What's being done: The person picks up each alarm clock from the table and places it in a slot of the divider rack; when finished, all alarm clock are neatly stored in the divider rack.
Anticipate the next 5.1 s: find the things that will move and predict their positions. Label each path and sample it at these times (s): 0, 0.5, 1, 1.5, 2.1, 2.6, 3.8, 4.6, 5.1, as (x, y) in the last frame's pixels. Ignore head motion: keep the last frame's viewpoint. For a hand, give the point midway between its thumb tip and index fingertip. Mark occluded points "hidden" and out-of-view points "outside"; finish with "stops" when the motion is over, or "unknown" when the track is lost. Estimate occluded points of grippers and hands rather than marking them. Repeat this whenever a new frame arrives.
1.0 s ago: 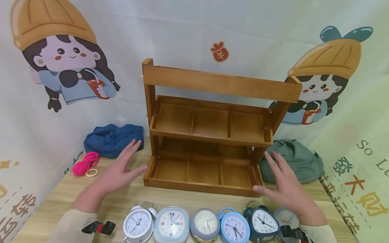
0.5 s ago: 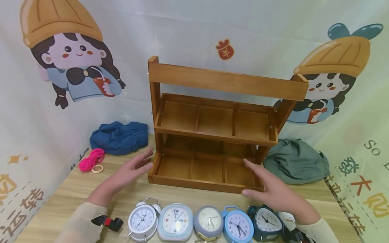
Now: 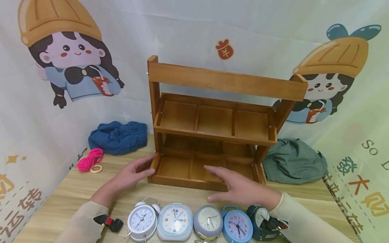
white twin-bell alarm clock: (143, 221) (143, 221) (143, 221) (142, 220) (141, 220) (142, 220) (173, 178) (174, 162) (174, 163)
right hand: (201, 177) (167, 191) (147, 205) (141, 210) (142, 213) (141, 213) (169, 175) (171, 160) (172, 161)

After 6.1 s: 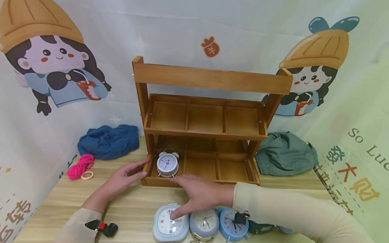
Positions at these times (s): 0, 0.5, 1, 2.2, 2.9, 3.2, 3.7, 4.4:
pale blue rounded-square alarm clock: (171, 223) (170, 222) (170, 222) (189, 168) (199, 163) (200, 165) stops
right hand: (167, 191) (169, 211) (169, 214) (187, 166) (197, 159) (197, 162) stops

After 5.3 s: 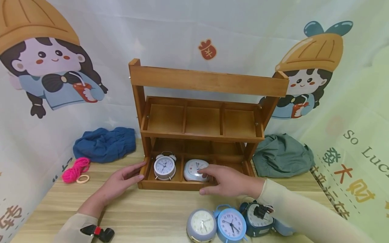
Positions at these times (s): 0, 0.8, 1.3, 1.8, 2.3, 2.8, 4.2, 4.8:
round grey-purple alarm clock: (201, 225) (202, 224) (201, 224) (205, 198) (223, 164) (230, 165) (229, 168) (229, 169)
right hand: (194, 178) (195, 213) (194, 217) (196, 193) (215, 161) (221, 161) stops

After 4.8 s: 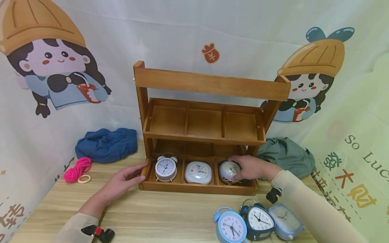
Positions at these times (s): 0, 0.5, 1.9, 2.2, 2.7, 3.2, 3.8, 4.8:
bright blue twin-bell alarm clock: (232, 227) (232, 227) (231, 228) (230, 227) (219, 204) (202, 165) (180, 125) (169, 116)
right hand: (222, 166) (223, 163) (220, 221) (219, 219) (211, 199) (196, 164) (176, 127) (166, 117)

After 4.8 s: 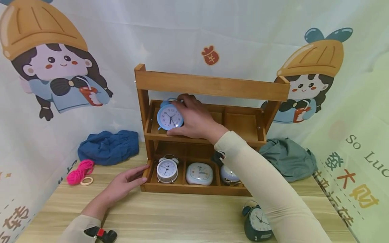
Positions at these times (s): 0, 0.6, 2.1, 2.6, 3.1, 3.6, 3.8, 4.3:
dark teal triangular alarm clock: (258, 223) (258, 223) (258, 223) (260, 222) (259, 221) (248, 210) (241, 195) (226, 153)
right hand: (167, 118) (166, 118) (240, 194) (246, 212) (244, 213) (234, 204) (227, 190) (215, 151)

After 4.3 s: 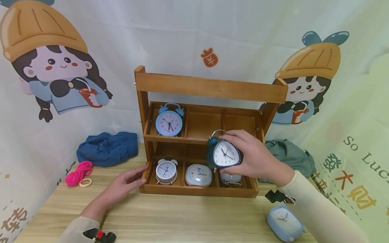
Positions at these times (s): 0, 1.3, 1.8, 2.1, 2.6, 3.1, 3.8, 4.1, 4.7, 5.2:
dark teal triangular alarm clock: (225, 155) (210, 122) (210, 123) stops
periwinkle square alarm clock: (285, 223) (285, 223) (285, 223) (285, 223) (285, 223) (285, 223) (283, 223) (282, 222) (267, 173) (248, 133)
right hand: (214, 153) (203, 121) (201, 122) (201, 124) (215, 135) (245, 179) (269, 211) (268, 212) (255, 171) (239, 133)

